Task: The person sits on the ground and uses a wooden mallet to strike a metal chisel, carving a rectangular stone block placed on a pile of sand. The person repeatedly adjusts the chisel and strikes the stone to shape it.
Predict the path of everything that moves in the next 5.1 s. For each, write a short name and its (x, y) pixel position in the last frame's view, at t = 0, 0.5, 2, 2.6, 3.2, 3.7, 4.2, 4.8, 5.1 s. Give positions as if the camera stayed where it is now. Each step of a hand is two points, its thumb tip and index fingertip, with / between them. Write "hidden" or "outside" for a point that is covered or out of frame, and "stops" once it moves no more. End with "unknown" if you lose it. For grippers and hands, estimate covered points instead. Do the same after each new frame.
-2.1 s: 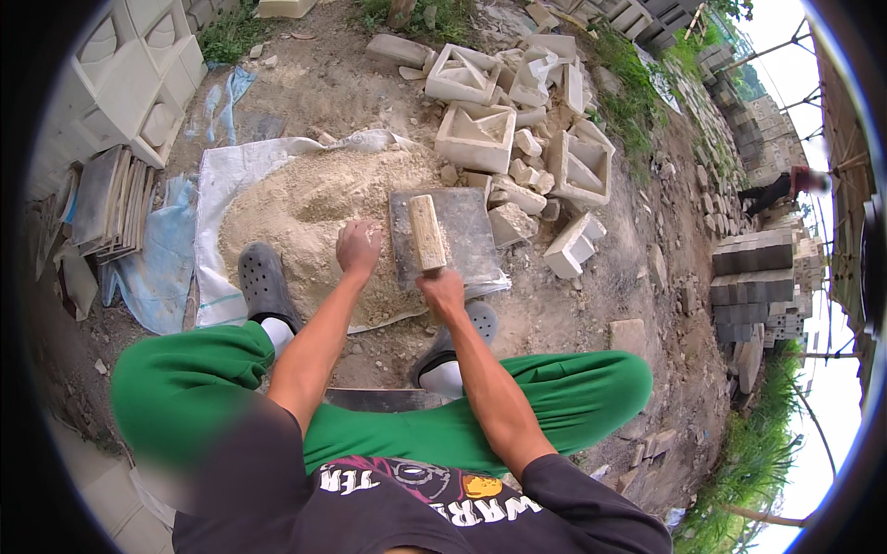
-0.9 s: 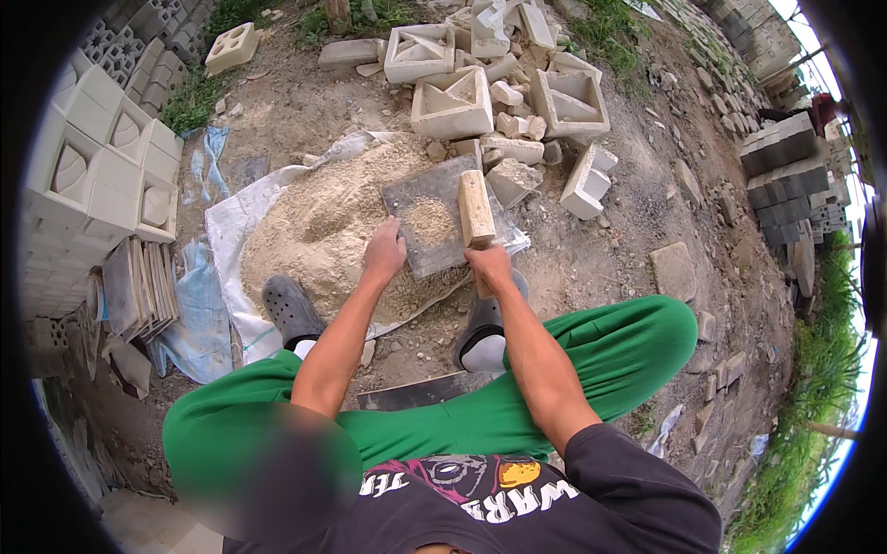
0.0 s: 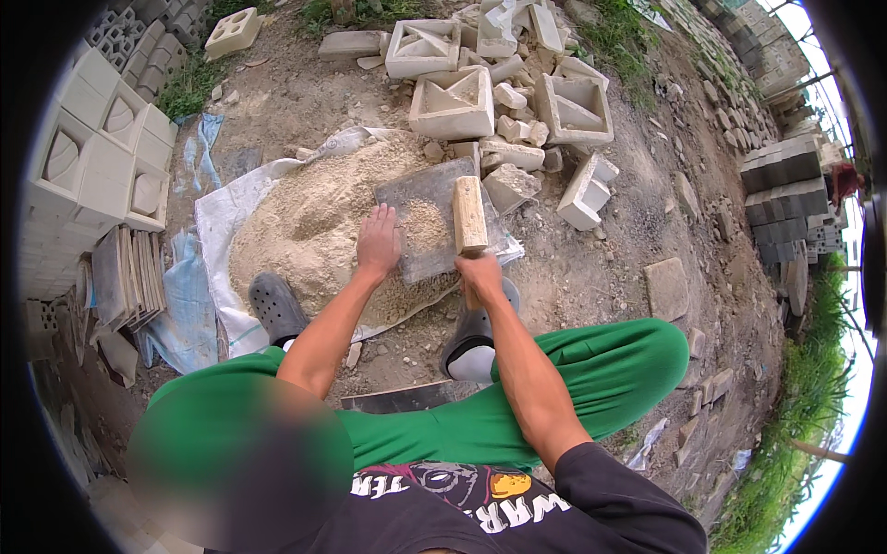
wooden mallet: (470, 216) (426, 219) (505, 194) (512, 218) (442, 201) (392, 227) (386, 230) (472, 197) (493, 225)
square gray tile: (438, 220) (438, 220) (439, 217) (437, 216) (342, 209) (321, 222) (329, 211) (391, 200) (428, 220)
left hand: (394, 230)/(390, 211) (381, 263)/(364, 242) (411, 249)/(409, 262) (408, 226)/(422, 244) (329, 223)/(345, 227) (305, 240)/(315, 240) (305, 236)/(315, 236) (367, 220)/(365, 220) (412, 248)/(404, 242)
right hand: (458, 261)/(467, 266) (435, 263)/(447, 266) (519, 250)/(531, 253) (511, 275)/(521, 277) (445, 265)/(458, 264) (403, 278)/(412, 259) (403, 278)/(414, 261) (463, 258)/(472, 258) (487, 274)/(495, 276)

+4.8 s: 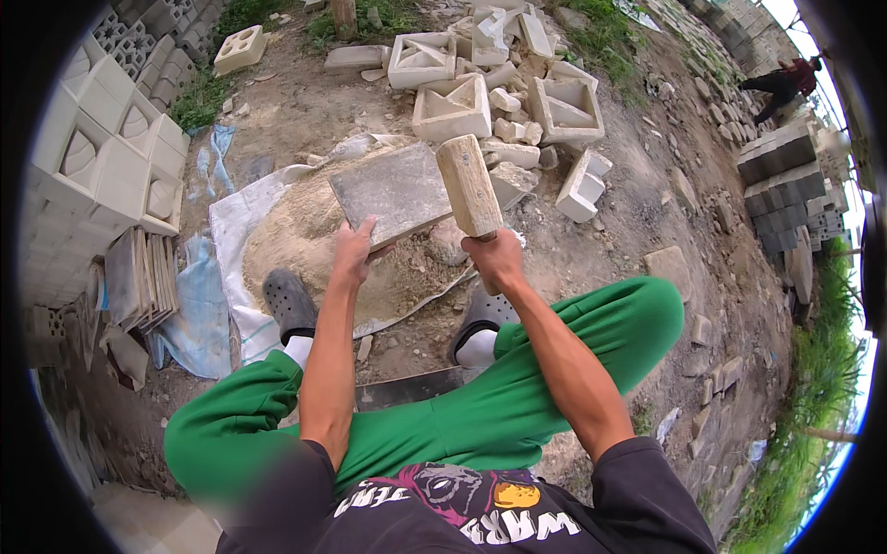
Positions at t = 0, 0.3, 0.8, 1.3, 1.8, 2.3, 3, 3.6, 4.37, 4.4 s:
wooden mallet: (470, 188) (491, 215) (474, 230) (478, 242) (465, 215) (436, 209) (446, 209) (442, 201) (446, 195) (434, 205)
square gray tile: (395, 193) (430, 214) stops
small beige stone chunk: (370, 251) (370, 251) (368, 249) (379, 240) (415, 218) (411, 225) stops
left hand: (373, 215)/(371, 216) (417, 242)/(409, 239) (375, 258)/(359, 240) (389, 254)/(375, 235) (418, 232)/(407, 217) (415, 230)/(410, 225) stops
right hand: (464, 245)/(474, 246) (488, 261)/(497, 263) (479, 275)/(487, 280) (474, 284)/(481, 291) (473, 262)/(481, 266) (442, 253)/(449, 257) (455, 251)/(465, 254) (454, 244)/(462, 247) (439, 241)/(449, 241) (441, 243)/(451, 244)

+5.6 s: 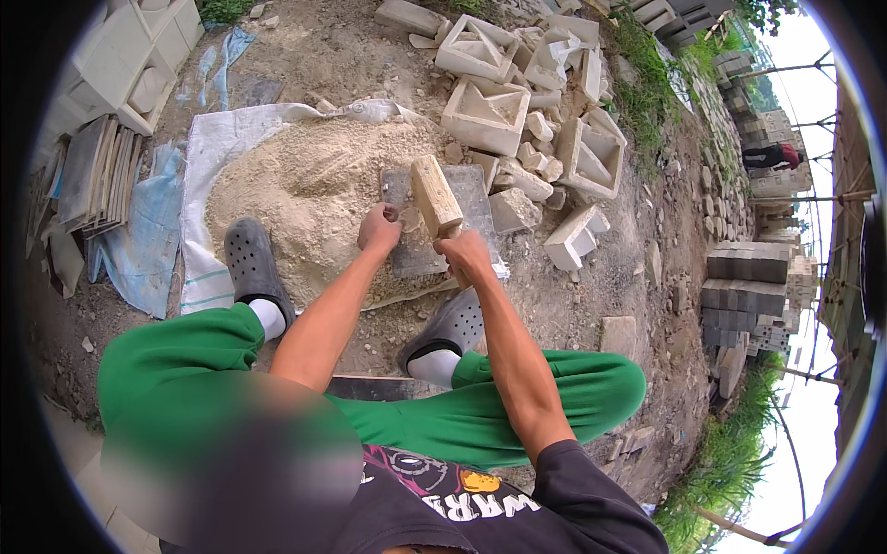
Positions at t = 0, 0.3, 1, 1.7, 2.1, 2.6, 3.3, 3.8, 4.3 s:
wooden mallet: (437, 198) (438, 206) (447, 195) (432, 215) (486, 219) (454, 198) (433, 206) (439, 206) (449, 198)
right hand: (441, 246)/(447, 253) (441, 246)/(447, 247) (443, 248)/(450, 254) (436, 257)/(445, 261) (463, 261)/(467, 268) (438, 249)/(443, 256) (429, 255)/(437, 256) (428, 253)/(434, 257) (432, 247)/(435, 251)

